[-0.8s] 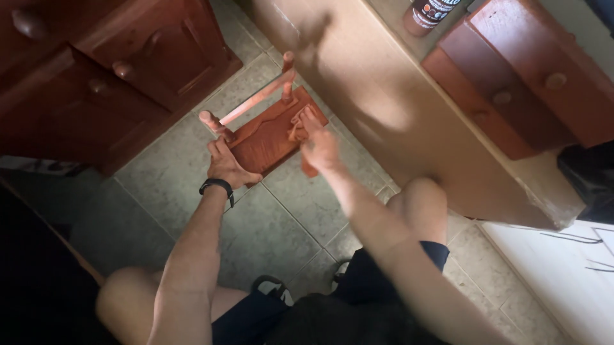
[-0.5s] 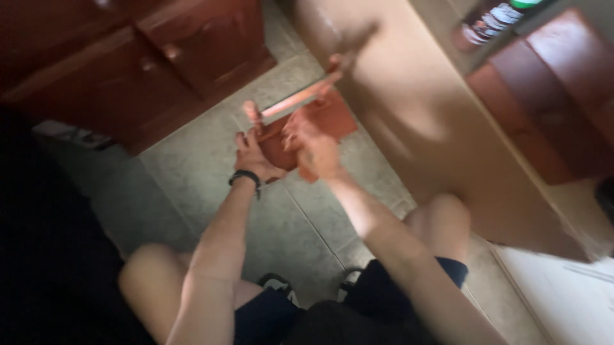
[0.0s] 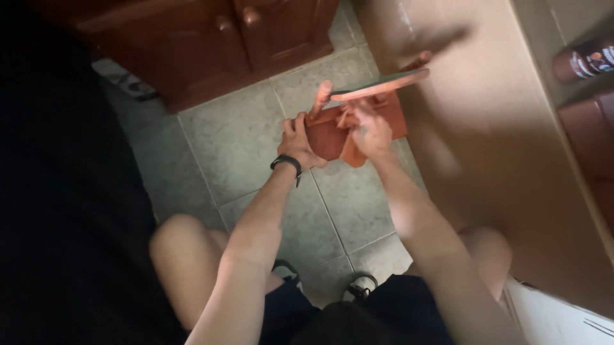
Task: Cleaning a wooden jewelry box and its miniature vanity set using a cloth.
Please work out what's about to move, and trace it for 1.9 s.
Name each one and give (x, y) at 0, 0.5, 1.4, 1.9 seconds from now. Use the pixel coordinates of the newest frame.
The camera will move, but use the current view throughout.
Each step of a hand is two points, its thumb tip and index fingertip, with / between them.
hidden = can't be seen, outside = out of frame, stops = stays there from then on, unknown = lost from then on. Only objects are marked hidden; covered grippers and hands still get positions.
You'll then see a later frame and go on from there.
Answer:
orange cloth: (351, 137) (341, 143) (328, 165) (302, 124)
left hand: (324, 164)/(303, 113) (325, 164)/(305, 112) (334, 154)/(331, 148) (301, 119)/(286, 92)
right hand: (347, 133)/(340, 118) (346, 135)/(342, 115) (346, 160)/(330, 140) (348, 140)/(357, 110)

